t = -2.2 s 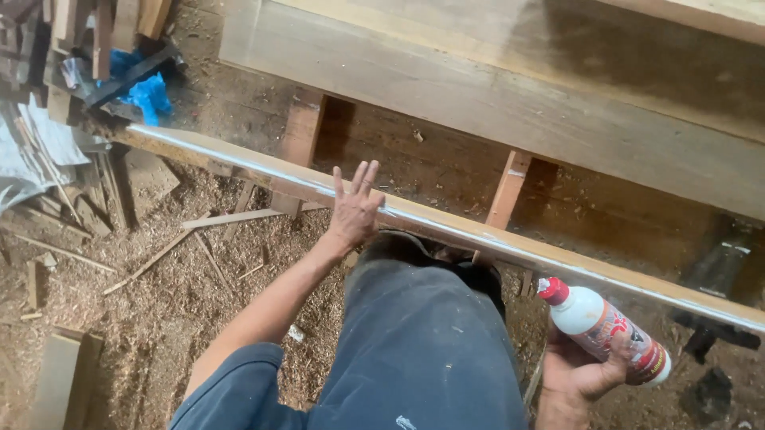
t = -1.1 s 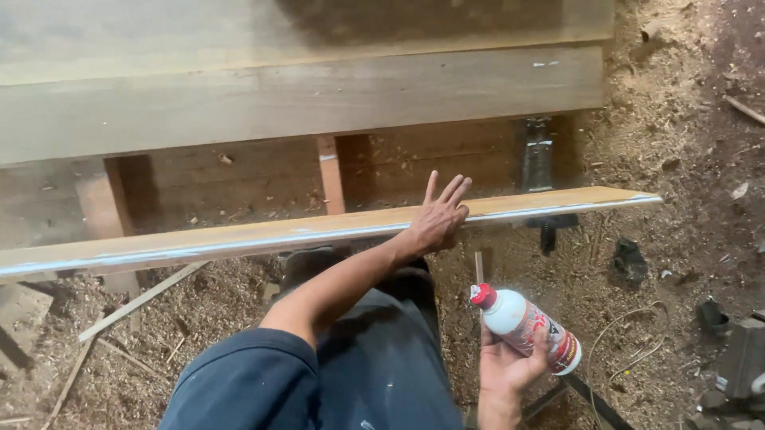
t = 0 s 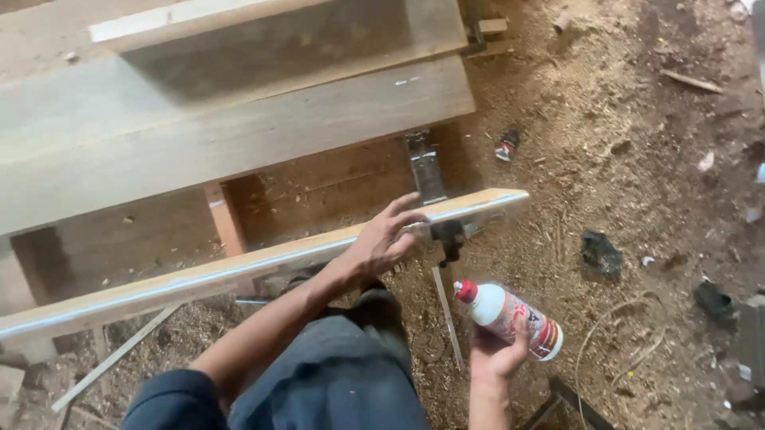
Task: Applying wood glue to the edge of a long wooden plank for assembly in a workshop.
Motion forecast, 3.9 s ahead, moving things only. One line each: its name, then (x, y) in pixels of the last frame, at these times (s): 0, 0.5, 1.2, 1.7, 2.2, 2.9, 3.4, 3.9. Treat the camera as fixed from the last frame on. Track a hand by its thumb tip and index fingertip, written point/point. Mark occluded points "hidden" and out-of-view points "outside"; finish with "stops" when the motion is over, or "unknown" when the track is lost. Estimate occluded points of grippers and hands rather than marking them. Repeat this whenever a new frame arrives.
white glue bottle with red cap: (512, 320) (318, 272) (237, 261) (247, 259) (252, 261) (250, 264) stops
left hand: (409, 233)/(430, 218) (232, 310)/(219, 286) (235, 305)/(214, 276) (235, 307)/(222, 275) (239, 307)/(225, 274) (235, 310)/(224, 275) (236, 309)/(221, 274) (241, 309)/(228, 272)
right hand: (520, 317)/(517, 296) (293, 275)/(330, 247) (216, 279)/(235, 248) (229, 277)/(246, 246) (232, 274)/(249, 247) (230, 283)/(250, 250) stops

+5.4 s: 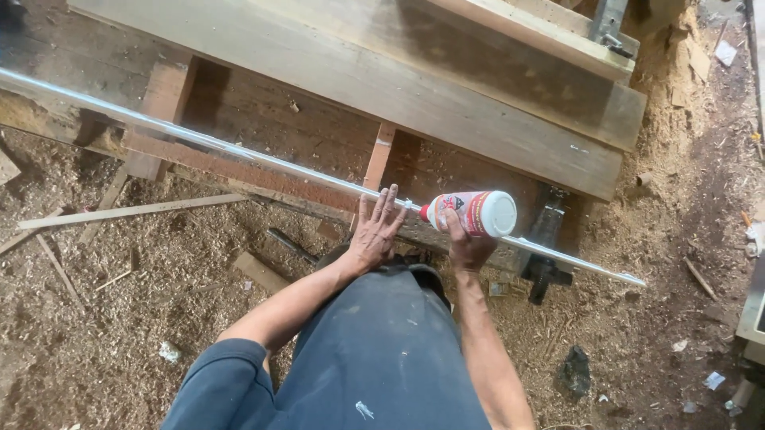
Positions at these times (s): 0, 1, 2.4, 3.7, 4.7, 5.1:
white glue bottle with red cap: (471, 214) (497, 225) (551, 236) (617, 257) (669, 280) (703, 296)
left hand: (386, 241)/(407, 206) (387, 241)/(406, 206) (456, 261)/(475, 230) (519, 278)/(542, 248) (559, 295)/(589, 266) (581, 300)/(610, 272)
right hand: (446, 213)/(480, 202) (477, 221)/(507, 215) (527, 234)/(554, 225) (593, 254)/(620, 243) (645, 276)/(677, 268) (679, 288)/(712, 285)

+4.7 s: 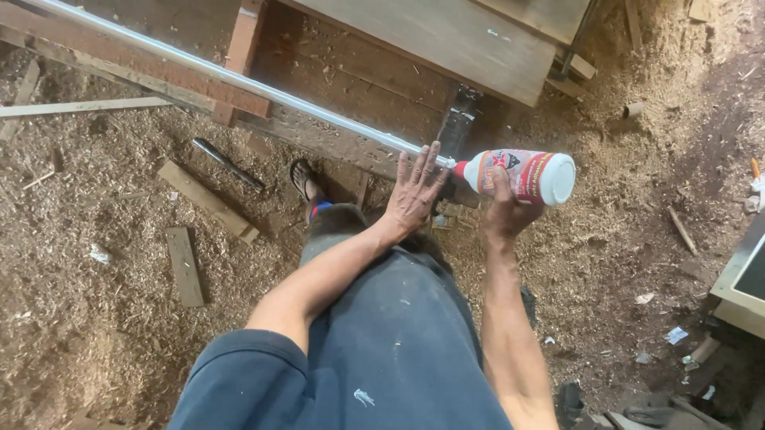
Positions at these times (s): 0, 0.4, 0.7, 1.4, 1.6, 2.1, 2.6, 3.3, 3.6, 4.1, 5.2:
white glue bottle with red cap: (519, 176) (550, 194) (568, 210) (608, 268) (597, 279) (584, 221) (513, 160) (263, 49) (256, 34) (250, 18) outside
left hand: (421, 200)/(450, 165) (445, 207)/(475, 173) (458, 208)/(491, 178) (493, 230)/(532, 201) (412, 189)/(439, 152) (387, 177)/(406, 146) (234, 123)/(198, 85) (215, 109)/(227, 85) (225, 122)/(230, 121) (259, 127)/(250, 87) (47, 58)/outside
right hand: (491, 170)/(531, 161) (524, 183)/(563, 180) (548, 193)/(585, 197) (625, 258)/(610, 259) (620, 280)/(604, 269) (619, 220)/(600, 206) (528, 159)/(517, 135) (241, 34)/(275, 23) (249, 13)/(262, 17) outside/(256, 4) outside

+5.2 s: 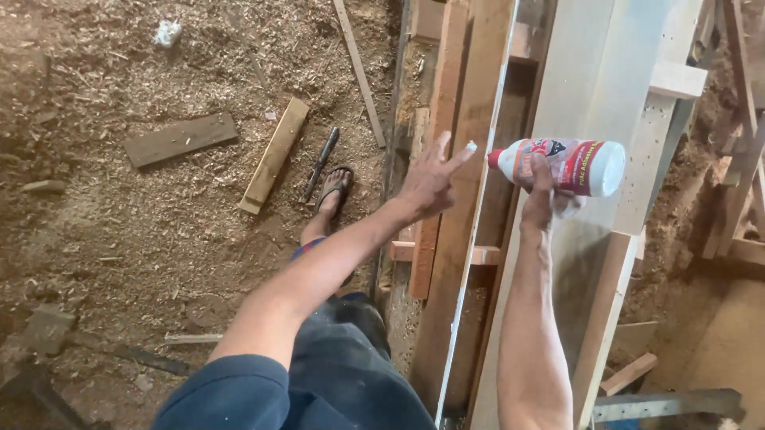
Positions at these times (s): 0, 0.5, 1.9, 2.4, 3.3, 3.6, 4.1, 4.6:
white glue bottle with red cap: (559, 167) (551, 159) (543, 230) (536, 256) (535, 283) (531, 295) (519, 332) (558, 302)
left hand: (446, 190)/(474, 148) (484, 161)/(507, 150) (459, 213)/(492, 213) (455, 232)/(487, 233) (440, 233)/(476, 220) (438, 242)/(472, 234) (426, 279)/(465, 283) (444, 186)/(485, 187)
right hand: (538, 147)/(558, 152) (527, 140)/(554, 143) (522, 218)/(547, 218) (519, 246)/(545, 250) (519, 264)/(542, 270) (516, 279)/(541, 285) (504, 316)/(534, 323) (555, 285)/(563, 293)

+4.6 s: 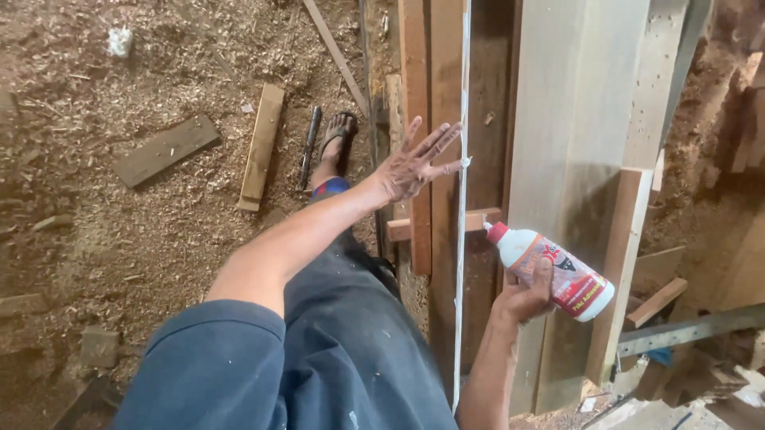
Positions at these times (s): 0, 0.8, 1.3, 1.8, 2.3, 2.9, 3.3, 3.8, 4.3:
white glue bottle with red cap: (553, 271) (574, 19) outside outside outside outside outside outside outside
left hand: (425, 163)/(467, 158) (404, 142)/(459, 119) outside outside outside outside outside outside outside
right hand: (548, 256)/(560, 260) outside/(577, 10) outside outside outside outside outside outside outside

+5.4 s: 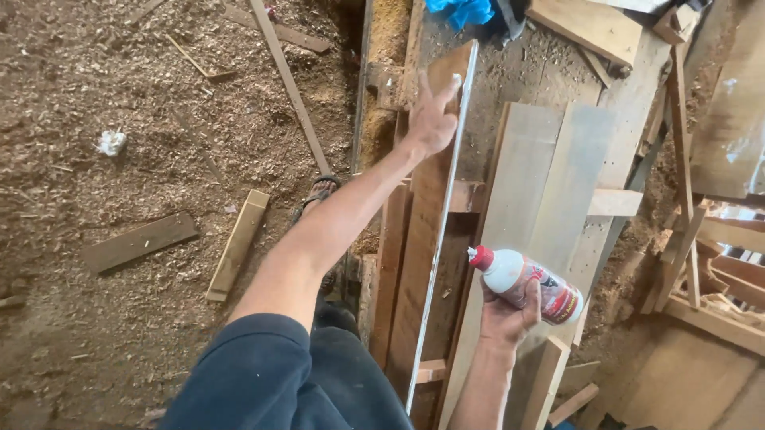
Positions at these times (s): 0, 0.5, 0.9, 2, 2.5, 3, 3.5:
white glue bottle with red cap: (530, 285) (528, 289) (530, 290) outside outside outside outside
left hand: (451, 126)/(455, 79) (433, 188)/(460, 167) (395, 225)/(439, 210) (401, 284)/(446, 284) (413, 300)/(419, 259) (416, 304)/(445, 327) (422, 397)/(460, 395)
right hand: (535, 284)/(532, 268) (540, 287)/(529, 275) (542, 281)/(533, 271) outside outside outside outside

